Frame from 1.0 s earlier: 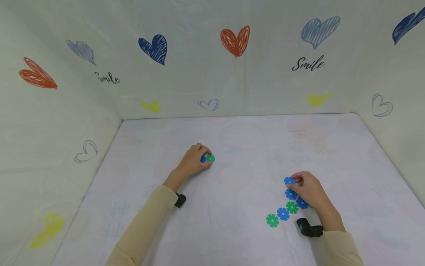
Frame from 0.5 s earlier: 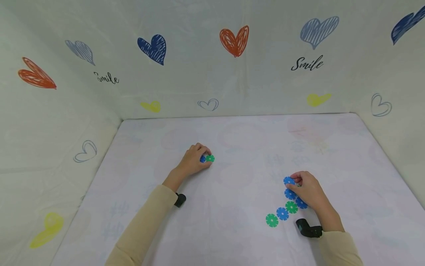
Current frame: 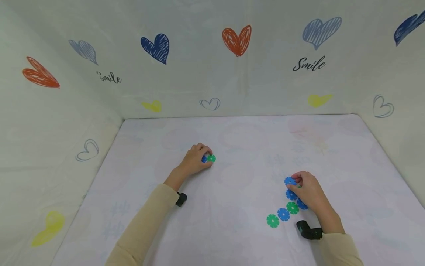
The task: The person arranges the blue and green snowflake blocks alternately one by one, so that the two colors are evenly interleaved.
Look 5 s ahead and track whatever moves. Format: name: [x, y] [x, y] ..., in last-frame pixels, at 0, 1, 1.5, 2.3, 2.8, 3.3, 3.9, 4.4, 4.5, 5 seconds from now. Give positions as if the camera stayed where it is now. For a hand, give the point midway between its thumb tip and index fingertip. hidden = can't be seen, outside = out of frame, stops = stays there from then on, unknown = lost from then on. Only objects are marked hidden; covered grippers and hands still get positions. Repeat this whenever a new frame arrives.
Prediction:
blue snowflake block: [290, 183] [260, 170] [242, 164] [221, 157] stops
right hand: [291, 185] [260, 170] [240, 163] [219, 156] stops

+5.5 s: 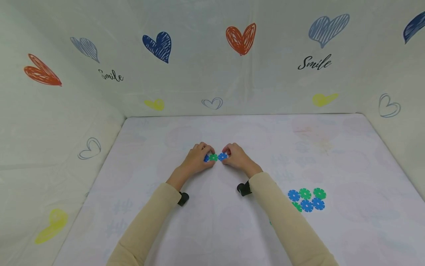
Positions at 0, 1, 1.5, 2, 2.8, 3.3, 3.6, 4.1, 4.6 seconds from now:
right hand: [221, 157] [234, 161] [252, 170] [272, 185] [273, 221] [273, 224] stops

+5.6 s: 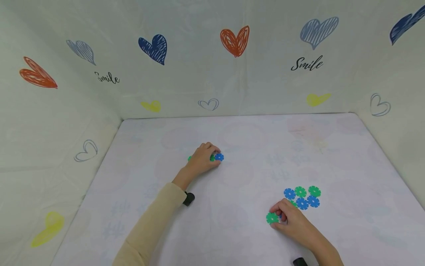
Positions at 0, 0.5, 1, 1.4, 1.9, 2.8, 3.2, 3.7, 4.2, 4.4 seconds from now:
green snowflake block: [272, 218] [272, 218] [272, 218] [272, 218] [272, 218] [272, 219] [271, 220] [263, 208] [250, 183] [244, 177]

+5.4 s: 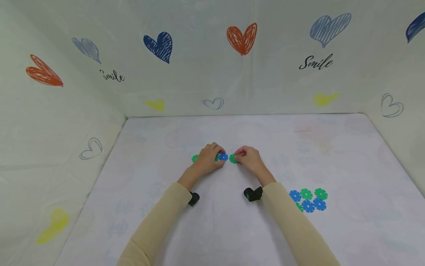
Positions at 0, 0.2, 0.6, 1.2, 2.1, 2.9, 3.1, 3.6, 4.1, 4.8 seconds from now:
right hand: [234, 156] [233, 156] [233, 155] [232, 158] [231, 157] [231, 157] [231, 157] [232, 156] [240, 158] [274, 177]

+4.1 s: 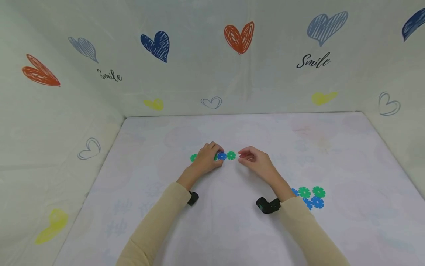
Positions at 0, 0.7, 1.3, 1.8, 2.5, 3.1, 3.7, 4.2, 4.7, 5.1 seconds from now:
left hand: [221, 157] [221, 157] [221, 157] [221, 157] [221, 157] [221, 157] [225, 155] [230, 156] stops
right hand: [238, 157] [272, 176] [291, 187] [293, 192] stops

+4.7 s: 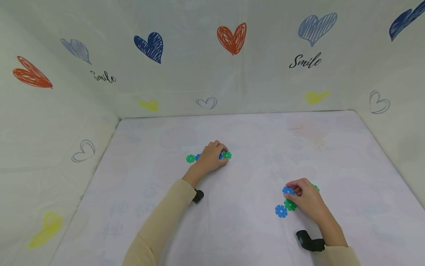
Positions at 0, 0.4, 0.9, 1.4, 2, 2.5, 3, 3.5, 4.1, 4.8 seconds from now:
blue snowflake block: [288, 191] [288, 191] [288, 191] [288, 191] [288, 191] [287, 190] [270, 174] [250, 161] [237, 155] [237, 154]
right hand: [287, 193] [287, 193] [287, 193] [286, 193] [286, 193] [284, 192] [269, 175] [249, 161] [236, 154] [235, 153]

